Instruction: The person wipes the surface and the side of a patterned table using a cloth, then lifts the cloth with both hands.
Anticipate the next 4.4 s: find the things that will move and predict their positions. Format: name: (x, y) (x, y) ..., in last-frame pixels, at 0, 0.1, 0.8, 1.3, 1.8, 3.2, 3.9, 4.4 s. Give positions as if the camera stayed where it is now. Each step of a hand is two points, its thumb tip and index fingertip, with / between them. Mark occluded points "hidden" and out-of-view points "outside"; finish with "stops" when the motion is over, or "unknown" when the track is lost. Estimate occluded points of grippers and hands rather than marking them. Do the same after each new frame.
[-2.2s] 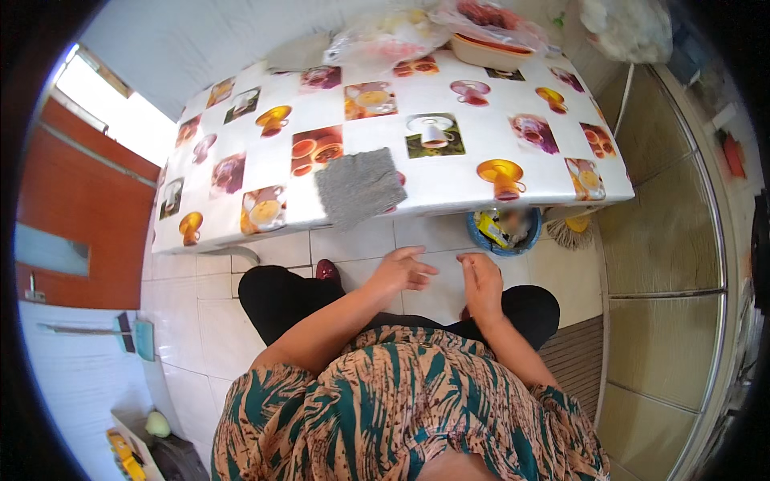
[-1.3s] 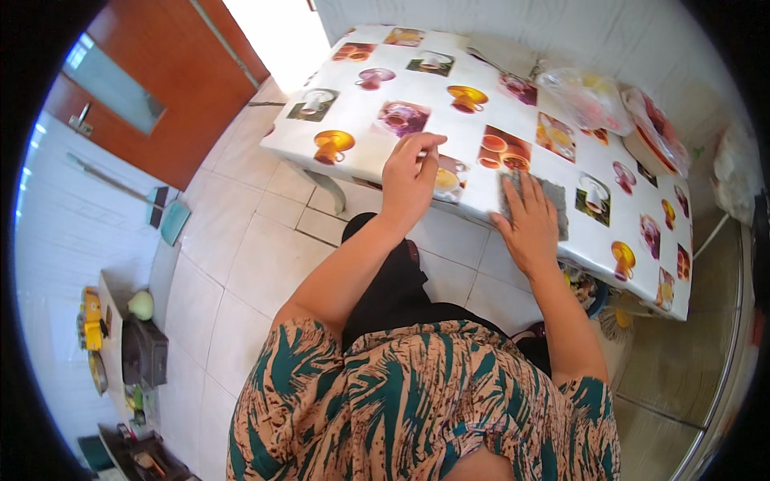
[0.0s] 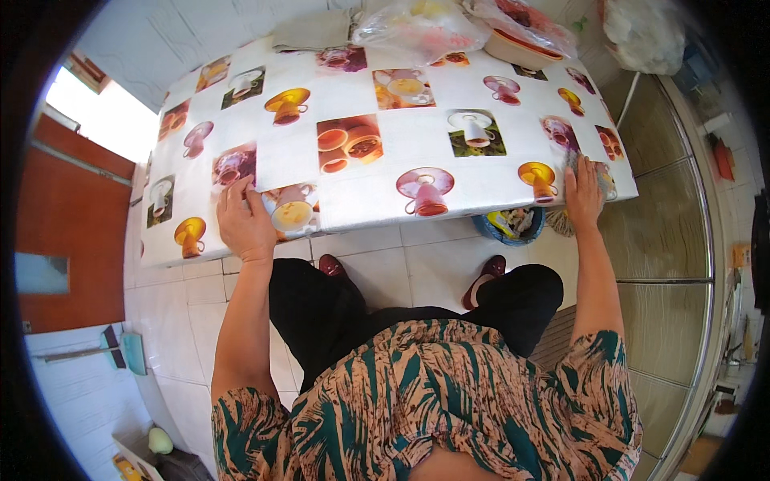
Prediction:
grey cleaning cloth: (590, 178) (569, 174) (554, 146) (393, 198) (568, 180) (220, 209) (350, 191) (163, 239)
left hand: (249, 188)/(249, 180) (248, 192)/(247, 183) (240, 194)/(239, 185) (240, 189)/(240, 183) (244, 190)/(242, 184) (241, 195)/(205, 179) (374, 214)/(353, 175) (177, 219)/(160, 211)
right hand: (561, 171)/(577, 157) (541, 158)/(560, 143) (537, 143)/(549, 126) (373, 240)/(369, 196) (551, 176)/(565, 160) (453, 158)/(472, 135) (453, 157)/(470, 135) (448, 163)/(465, 139)

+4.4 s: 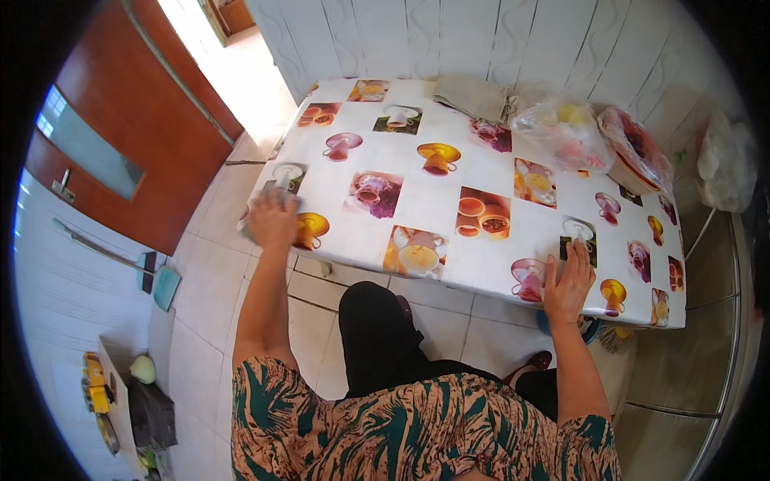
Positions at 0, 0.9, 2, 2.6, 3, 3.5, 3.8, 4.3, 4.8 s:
grey cleaning cloth: (269, 209) (295, 155) (290, 160) (494, 262) (414, 247) (311, 223) (309, 225) (307, 226) (258, 222)
left hand: (297, 201)/(282, 186) (315, 142)/(293, 135) (302, 157)/(287, 142) (522, 296)/(527, 255) (444, 275)/(441, 232) (333, 226)/(317, 204) (333, 227)/(316, 205) (319, 216)/(286, 210) (253, 214)/(248, 210)
right hand: (552, 260)/(571, 245) (554, 274)/(570, 252) (557, 273)/(571, 251) (556, 258)/(571, 240) (560, 257)/(570, 243) (579, 255)/(579, 241) (574, 264)/(578, 248) stops

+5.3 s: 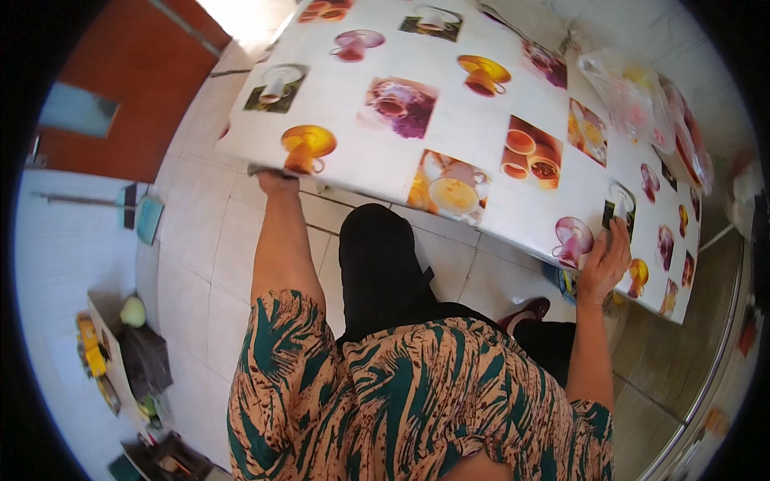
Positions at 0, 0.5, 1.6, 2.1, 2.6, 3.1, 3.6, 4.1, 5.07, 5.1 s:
grey cleaning cloth: (269, 171) hidden (447, 145) (546, 194) (616, 231) (552, 211) (648, 246) (668, 282) (613, 209) (628, 223)
left hand: (254, 156)/(267, 143) (247, 148)/(262, 141) (459, 152)/(449, 113) (488, 124)/(484, 104) (454, 134)/(440, 108) (443, 129)/(430, 106) (430, 123)/(419, 101) (431, 122)/(420, 104) (430, 130)/(424, 108) (430, 130)/(423, 108)
right hand: (604, 234)/(613, 222) (599, 237)/(612, 226) (584, 226)/(596, 214) (528, 205)/(544, 185) (600, 231)/(620, 211) (514, 224)/(538, 190) (637, 242)/(647, 234) (662, 277)/(675, 269) (589, 233)/(607, 202) (605, 236)/(624, 208)

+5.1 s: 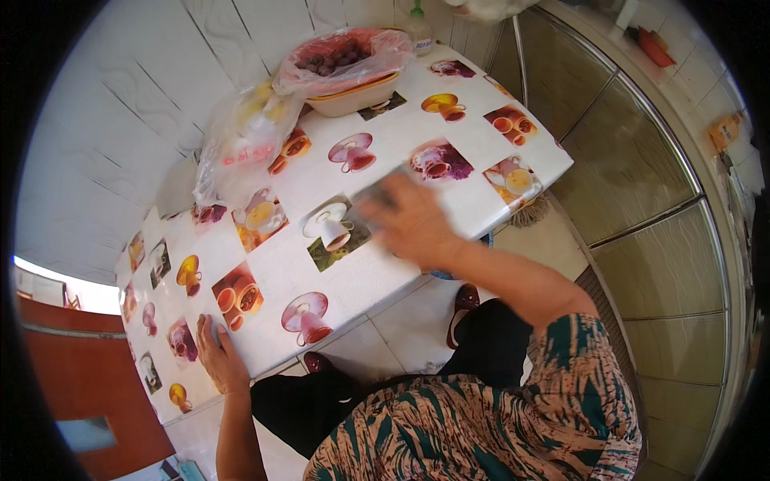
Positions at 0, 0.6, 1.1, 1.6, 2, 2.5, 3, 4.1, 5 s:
grey cleaning cloth: (387, 202) (431, 113) (455, 75) (532, 134) (460, 206) (283, 319) (291, 322) (234, 211) (160, 254)
left hand: (219, 330)/(207, 318) (221, 334)/(206, 324) (220, 342)/(204, 332) (220, 335)/(203, 323) (226, 325)/(207, 315) (222, 321)/(204, 314) (242, 329)/(226, 315) (259, 213)/(245, 190) (174, 246)/(163, 232)
right hand: (383, 236)/(364, 204) (417, 135)/(412, 110) (443, 85)/(446, 68) (518, 145)/(524, 123) (443, 239)/(448, 202) (286, 356)/(262, 323) (394, 213)/(396, 200) (404, 224)/(405, 204) (419, 222)/(416, 201)

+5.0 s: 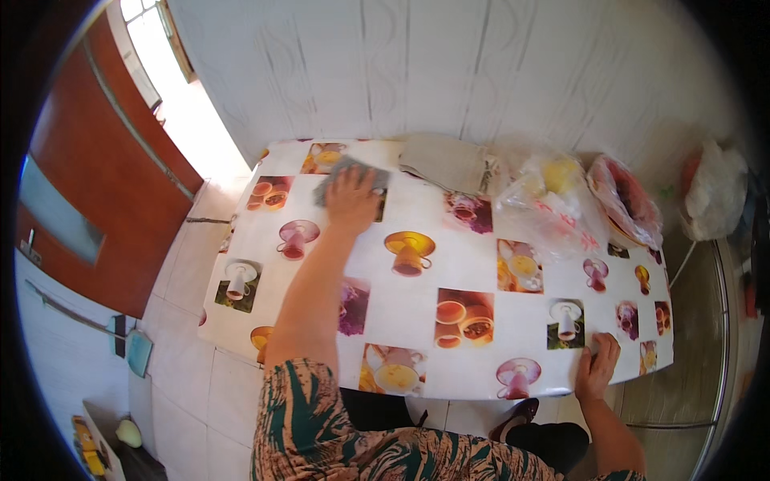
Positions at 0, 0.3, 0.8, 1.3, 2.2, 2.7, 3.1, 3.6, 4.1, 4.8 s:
grey cleaning cloth: (351, 184) (345, 156) (264, 175) (227, 264) (457, 371) (247, 333) (297, 339) (321, 356) (317, 348) (381, 372)
left hand: (375, 194)/(372, 172) (367, 166)/(362, 146) (284, 172)/(274, 158) (248, 260)/(234, 241) (488, 395)/(492, 364) (265, 345)/(255, 322) (332, 350)/(314, 325) (346, 367)/(331, 346) (328, 356)/(322, 344) (310, 355)/(307, 334)
right hand: (589, 352)/(597, 337) (595, 356)/(601, 340) (596, 355)/(603, 340) (592, 342)/(599, 329) (593, 324)/(595, 315) (600, 348)/(604, 334) (586, 330)/(590, 316) (582, 333)/(585, 319) (578, 329)/(581, 320) (579, 333)/(582, 324)

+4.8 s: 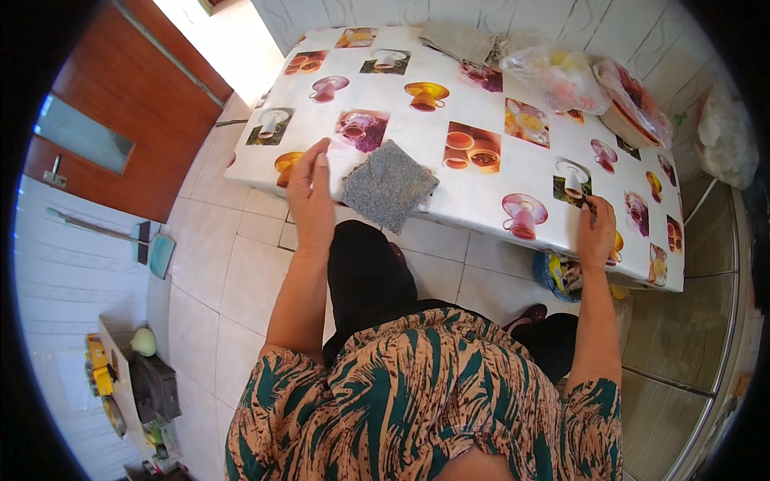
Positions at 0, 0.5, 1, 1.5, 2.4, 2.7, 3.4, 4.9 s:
grey cleaning cloth: (389, 185) (389, 186) (408, 200) (418, 208) (463, 199) (465, 199) (473, 197) (483, 163)
left hand: (324, 158)/(325, 144) (374, 209)/(375, 212) (404, 218)/(405, 217) (409, 221)/(408, 208) (396, 199)/(392, 199) (398, 205)/(394, 198) (422, 189)/(418, 160) (402, 180)/(409, 170)
right hand: (587, 207)/(590, 199) (583, 207)/(588, 197) (451, 245)/(442, 225) (458, 181)/(456, 181) (516, 173)/(518, 161) (519, 182)/(524, 174) (529, 190)/(530, 183) (534, 212)/(535, 200)

